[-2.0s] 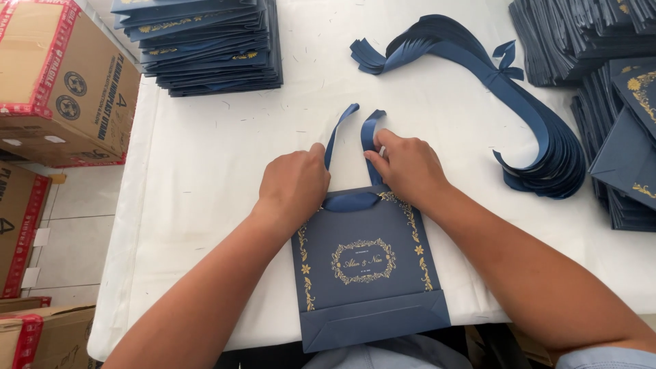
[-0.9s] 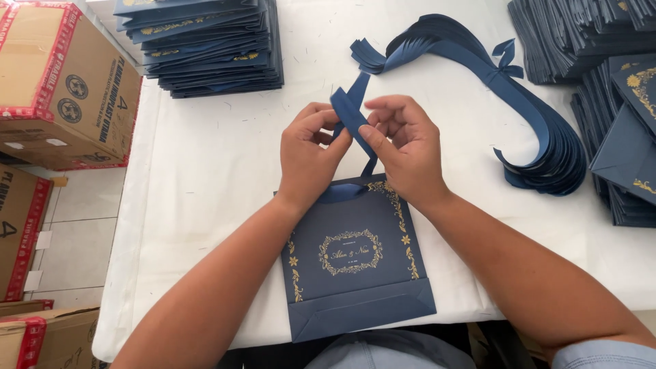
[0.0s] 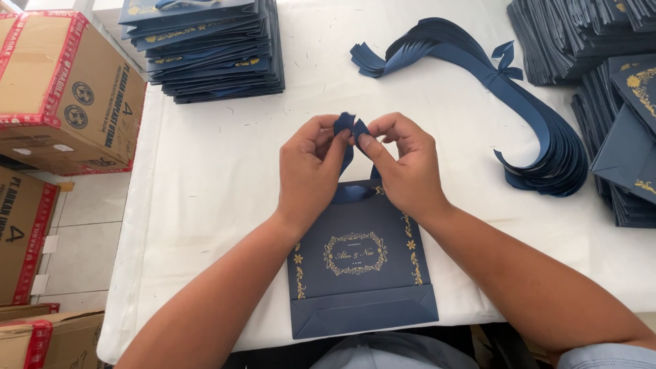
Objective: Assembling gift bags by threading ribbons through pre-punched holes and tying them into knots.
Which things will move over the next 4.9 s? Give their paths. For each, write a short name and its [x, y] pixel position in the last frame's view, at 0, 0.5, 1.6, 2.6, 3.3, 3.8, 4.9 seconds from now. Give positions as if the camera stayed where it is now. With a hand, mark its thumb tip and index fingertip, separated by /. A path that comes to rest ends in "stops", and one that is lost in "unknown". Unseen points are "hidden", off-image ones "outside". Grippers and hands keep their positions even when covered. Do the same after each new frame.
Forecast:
navy gift bag with gold floral print: [359, 258] [359, 259] [359, 258] [359, 257] [359, 258] [357, 252] [372, 206]
blue satin ribbon: [351, 141] [358, 145] [354, 161] [346, 165] [343, 157] [341, 148] [362, 144]
left hand: [346, 133]/[353, 126] [361, 140]/[360, 133] [341, 134]/[354, 124] [352, 143]/[352, 136] [332, 119]/[337, 116] [305, 103]/[314, 100] [351, 150]/[327, 98]
right hand: [361, 134]/[364, 137] [366, 133]/[368, 140] [354, 146]/[354, 150] [345, 176]/[368, 144] [348, 155]/[358, 144] [353, 151]/[351, 162] [358, 139]/[362, 148]

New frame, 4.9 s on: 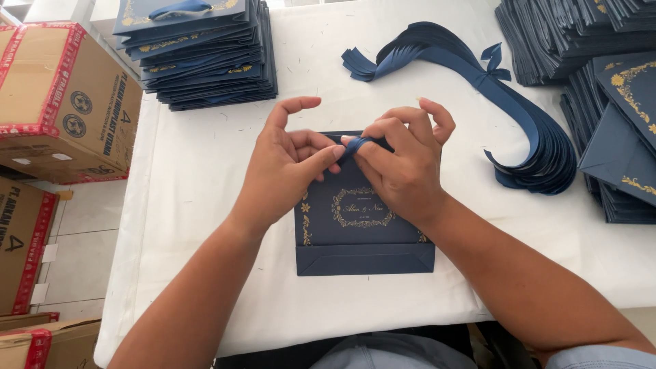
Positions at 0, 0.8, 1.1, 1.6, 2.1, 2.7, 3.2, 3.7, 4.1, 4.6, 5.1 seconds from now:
navy gift bag with gold floral print: [364, 207] [367, 227] [368, 228] [362, 234] [366, 242] [367, 245] [368, 257] [370, 257] [376, 257] [378, 260] [370, 260]
blue satin ribbon: [354, 147] [347, 143] [348, 144] [351, 157] [347, 160] [354, 171] [347, 166] [347, 161] [348, 161] [349, 155] [356, 174]
left hand: [342, 152]/[318, 102] [341, 147]/[299, 78] [338, 146]/[309, 81] [342, 151]/[314, 85] [337, 139]/[296, 97] [355, 167]/[356, 158] [335, 147]/[337, 149] [336, 145]/[339, 144] [339, 144]/[343, 143] [339, 140]/[341, 138] [358, 161]/[366, 168]
right hand: [349, 142]/[353, 150] [351, 148]/[359, 154] [351, 150]/[355, 154] [355, 147]/[361, 130] [355, 148]/[359, 155] [357, 160]/[363, 155] [350, 163]/[354, 155] [351, 149]/[343, 159] [352, 149]/[347, 162] [355, 149]/[344, 159] [347, 155]/[349, 149]

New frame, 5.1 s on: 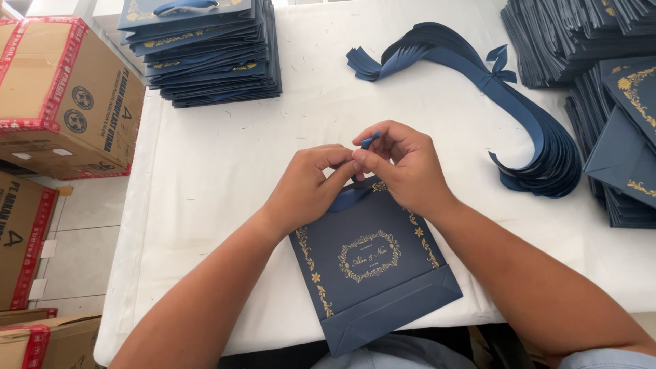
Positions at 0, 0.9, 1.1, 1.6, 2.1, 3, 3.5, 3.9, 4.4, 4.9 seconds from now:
navy gift bag with gold floral print: [372, 261] [372, 261] [372, 262] [371, 263] [389, 252] [425, 266] [430, 285] [427, 254] [389, 207] [355, 17]
blue satin ribbon: [359, 174] [349, 167] [354, 175] [356, 176] [389, 150] [450, 301] [439, 319] [433, 230] [386, 178] [366, 107]
left hand: [361, 161]/[370, 169] [363, 164]/[367, 148] [362, 160]/[367, 170] [360, 155]/[368, 166] [331, 218]/[323, 192] [376, 340]/[385, 364] [368, 334]/[375, 356] [384, 315]/[405, 323] [317, 222]/[322, 212] [283, 153]/[231, 111]
right hand: [350, 155]/[353, 149] [358, 149]/[364, 143] [358, 157]/[359, 153] [366, 150]/[367, 148] [437, 94]/[429, 89] [439, 278]/[475, 288] [473, 336]/[434, 274] [414, 355]/[456, 294] [612, 172]/[573, 140] [435, 105]/[471, 18]

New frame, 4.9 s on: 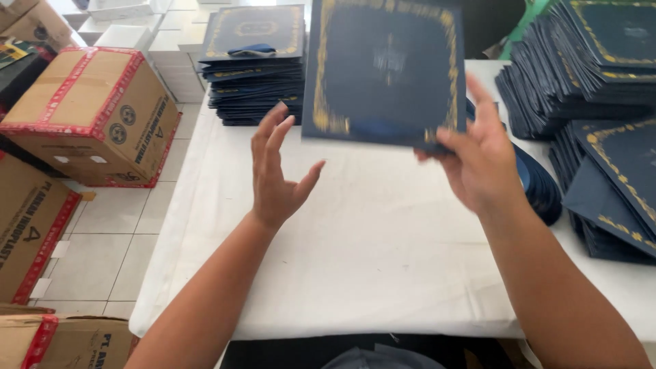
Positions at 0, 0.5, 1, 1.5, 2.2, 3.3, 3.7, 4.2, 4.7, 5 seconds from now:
navy gift bag with gold floral print: [385, 67] [242, 16] [246, 28] [248, 42] [281, 32] stops
blue satin ribbon: [387, 129] [247, 38] [252, 51] [241, 67] [253, 45] stops
navy gift bag with gold floral print: [630, 164] [630, 164] [630, 164] [630, 164] [630, 164] [444, 152] [385, 211] [364, 237] stops
blue satin ribbon: hidden hidden hidden hidden hidden hidden hidden [486, 114] [537, 85] [361, 178]
left hand: [322, 157]/[292, 120] [313, 176]/[315, 145] [314, 179]/[313, 144] [316, 182]/[316, 149] [324, 191]/[326, 161] [316, 180]/[318, 157] [378, 245]/[391, 191] [363, 256]/[368, 226] [372, 257]/[381, 197] [365, 234]/[366, 178]
right hand: [439, 130]/[466, 75] [277, 24]/[280, 9] [289, 45]/[283, 38] [241, 59]/[244, 43] [412, 67]/[433, 69] [533, 181]/[555, 177] [462, 159]/[462, 146] [503, 133]/[494, 138] [487, 101]/[480, 110] [357, 217]/[362, 210]

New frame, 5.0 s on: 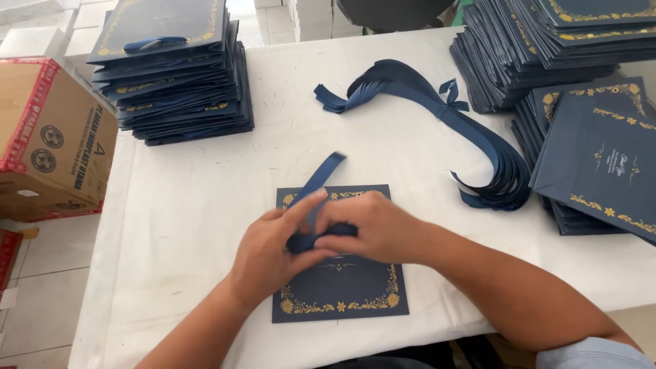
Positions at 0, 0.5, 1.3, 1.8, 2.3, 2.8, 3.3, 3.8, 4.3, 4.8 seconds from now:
blue satin ribbon: [316, 195] [373, 182] [430, 168] [422, 182] [420, 183] [422, 182] [420, 181] [394, 165] [422, 159] [422, 156]
left hand: [330, 256]/[321, 195] [291, 217]/[296, 212] [302, 218]/[306, 211] [302, 218]/[309, 214] [301, 213]/[306, 202] [308, 220]/[309, 216] [297, 210]/[297, 209] [288, 206]/[287, 212] [304, 218]/[305, 216] [305, 219]/[307, 213]
right hand: [316, 246]/[321, 234] [452, 149]/[456, 150] [325, 217]/[322, 211] [317, 218]/[318, 213] [320, 219]/[317, 212] [319, 219]/[317, 220] [335, 216]/[333, 210] [390, 206]/[397, 138] [319, 218]/[313, 212] [317, 215]/[314, 213]

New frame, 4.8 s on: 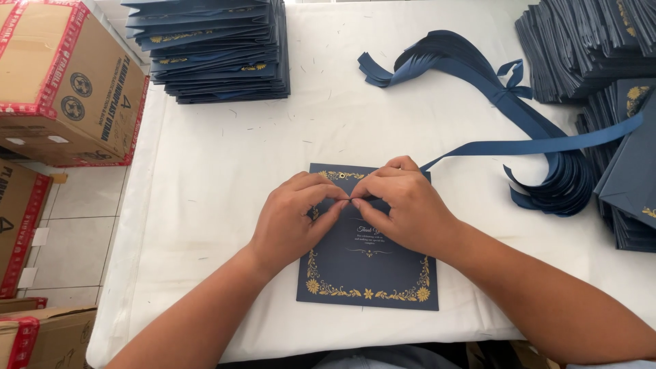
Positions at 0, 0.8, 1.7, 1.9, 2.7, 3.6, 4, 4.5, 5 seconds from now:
blue satin ribbon: [487, 148] [483, 148] [481, 190] [480, 191] [480, 190] [487, 194] stops

